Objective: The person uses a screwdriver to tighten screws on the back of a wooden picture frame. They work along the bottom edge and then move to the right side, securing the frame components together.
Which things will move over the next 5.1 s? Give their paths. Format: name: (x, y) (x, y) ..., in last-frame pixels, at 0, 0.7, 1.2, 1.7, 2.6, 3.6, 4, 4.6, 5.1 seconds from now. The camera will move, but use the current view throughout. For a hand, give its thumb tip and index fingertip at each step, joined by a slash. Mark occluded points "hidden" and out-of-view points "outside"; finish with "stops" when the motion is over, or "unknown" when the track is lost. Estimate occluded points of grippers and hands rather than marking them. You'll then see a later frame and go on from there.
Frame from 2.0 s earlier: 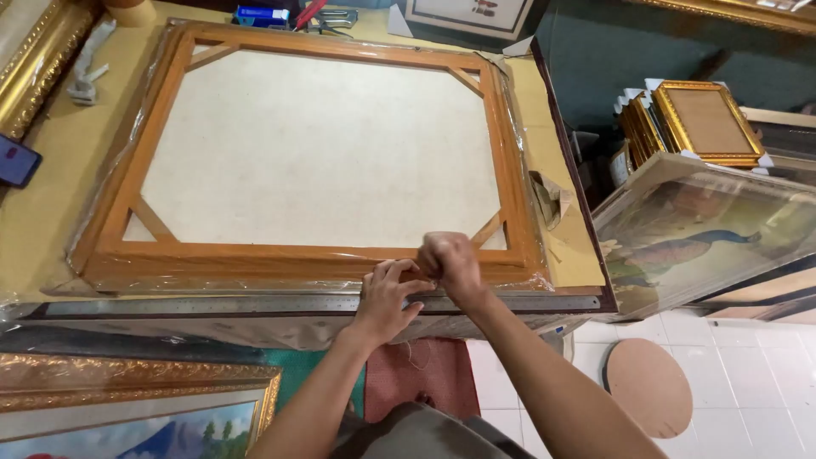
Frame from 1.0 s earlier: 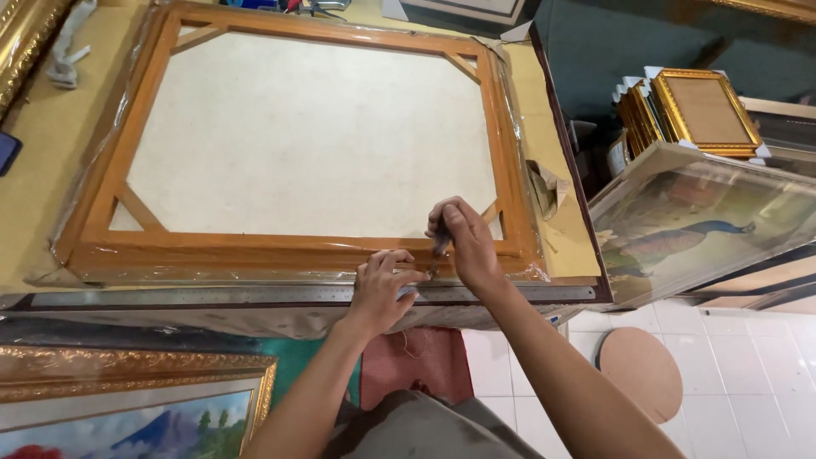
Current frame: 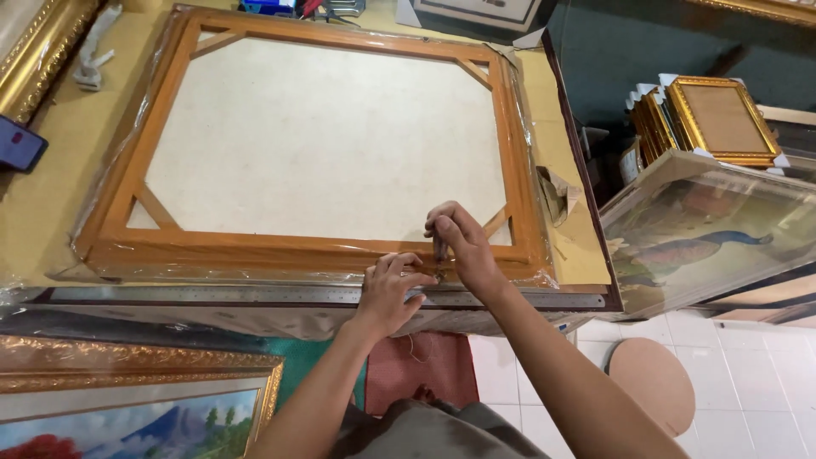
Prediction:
screwdriver with clear and red handle: (439, 249) (451, 248) (445, 247) (448, 248) (446, 252) (445, 255) (440, 248) (444, 260) (436, 268)
left hand: (421, 300)/(430, 285) (421, 301)/(432, 283) (423, 303)/(429, 283) (426, 311)/(430, 278) (425, 320)/(429, 283) stops
right hand: (442, 216)/(431, 223) (466, 211)/(446, 229) (456, 218)/(437, 229) (456, 215)/(440, 222) (443, 221)/(444, 243) (460, 220)/(437, 246) (433, 214)/(424, 238) (443, 265)/(456, 253) (433, 266)/(426, 253)

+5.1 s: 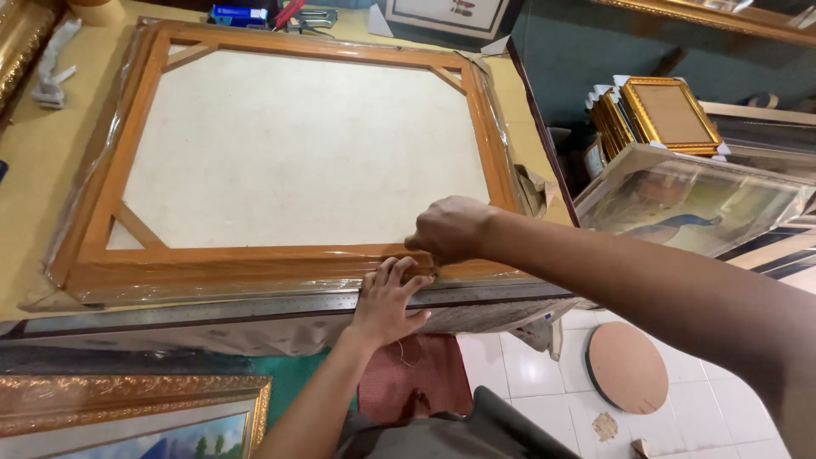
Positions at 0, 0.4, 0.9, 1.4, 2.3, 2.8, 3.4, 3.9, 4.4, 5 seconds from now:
left hand: (428, 316)/(428, 284) (425, 316)/(429, 283) (420, 319)/(428, 283) (417, 323)/(429, 283) (391, 282)/(396, 250) (415, 265)/(380, 248) (419, 275)/(375, 242) stops
right hand: (434, 261)/(425, 249) (419, 232)/(453, 233) (438, 256)/(448, 241) (432, 250)/(451, 233) (424, 241)/(455, 231) (438, 268)/(440, 254) (420, 239)/(441, 235) (445, 256)/(441, 244) (451, 241)/(460, 239) (405, 236)/(437, 215)

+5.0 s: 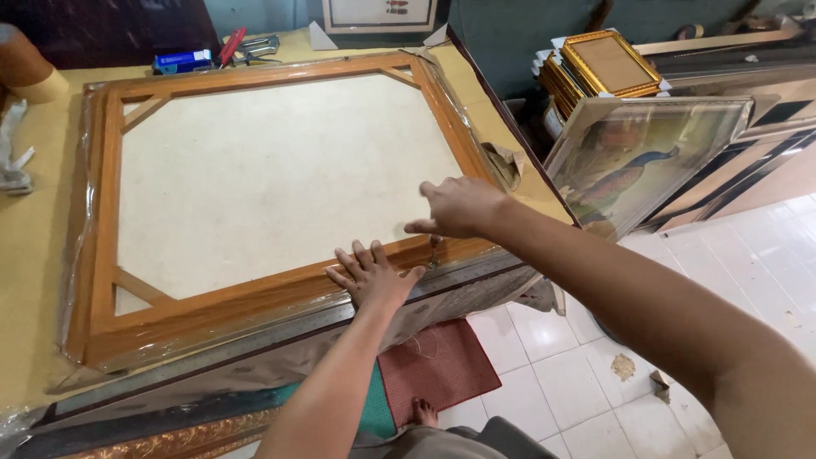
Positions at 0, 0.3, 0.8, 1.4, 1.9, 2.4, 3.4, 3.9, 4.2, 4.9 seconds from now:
right hand: (404, 232)/(427, 206) (423, 224)/(449, 218) (435, 233)/(427, 225) (442, 231)/(444, 225) (424, 225)/(428, 178) (448, 228)/(450, 221) (441, 241)/(445, 227) (438, 256)/(415, 178) (432, 221)/(453, 217) (441, 209)/(466, 211)

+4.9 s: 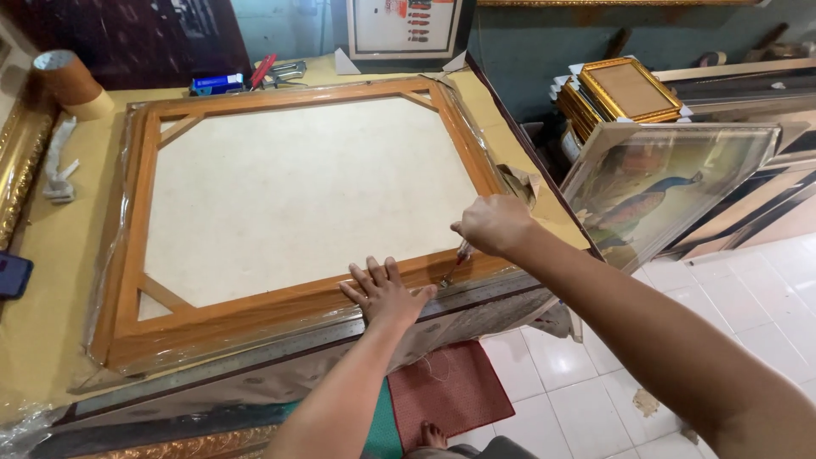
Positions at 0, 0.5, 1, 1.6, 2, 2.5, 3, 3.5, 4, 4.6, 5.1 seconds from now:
screwdriver with clear and red handle: (462, 252) (455, 253) (458, 258) (448, 272) (454, 258) (452, 264) (450, 259) (456, 259) (455, 257) (456, 258) (462, 262)
right hand: (455, 230)/(480, 234) (470, 251)/(447, 262) (449, 249)/(467, 243) (417, 266)/(427, 193) (455, 255)/(452, 248) (421, 248)/(464, 223) (448, 263)/(444, 255) (464, 245)/(475, 245) (465, 254)/(435, 252) (457, 260)/(463, 249) (440, 243)/(475, 239)

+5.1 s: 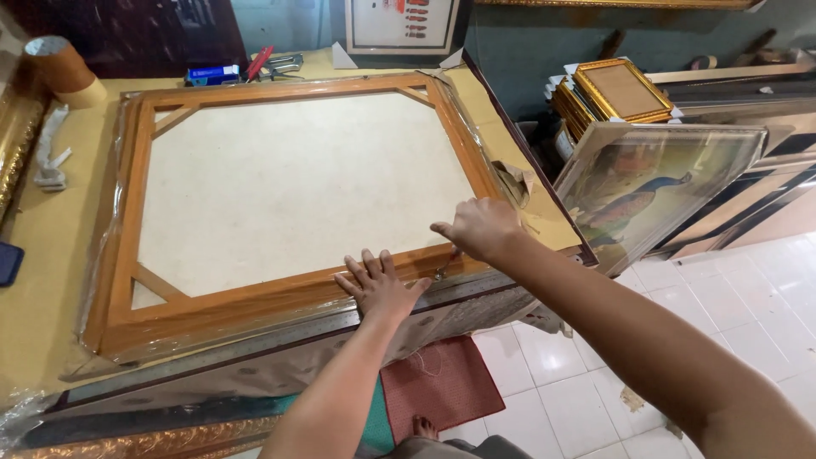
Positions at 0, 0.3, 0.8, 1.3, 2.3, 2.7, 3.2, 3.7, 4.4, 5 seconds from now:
right hand: (434, 235)/(468, 232) (448, 244)/(458, 238) (437, 271)/(432, 190) (454, 252)/(460, 247) (456, 255)/(450, 254) (432, 258)/(446, 201) (444, 255)/(443, 256) (450, 239)/(470, 238) (431, 256)/(444, 205) (451, 259)/(446, 251)

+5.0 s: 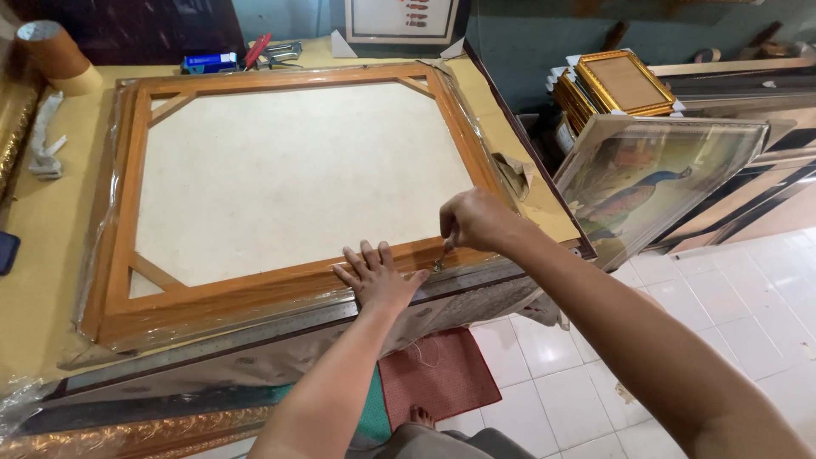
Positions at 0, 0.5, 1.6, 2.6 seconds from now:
screwdriver with clear and red handle: (449, 244) (450, 247) (451, 247) (430, 243)
right hand: (448, 249)/(444, 241) (456, 232)/(463, 229) (452, 249)/(453, 239) (431, 264)/(441, 270)

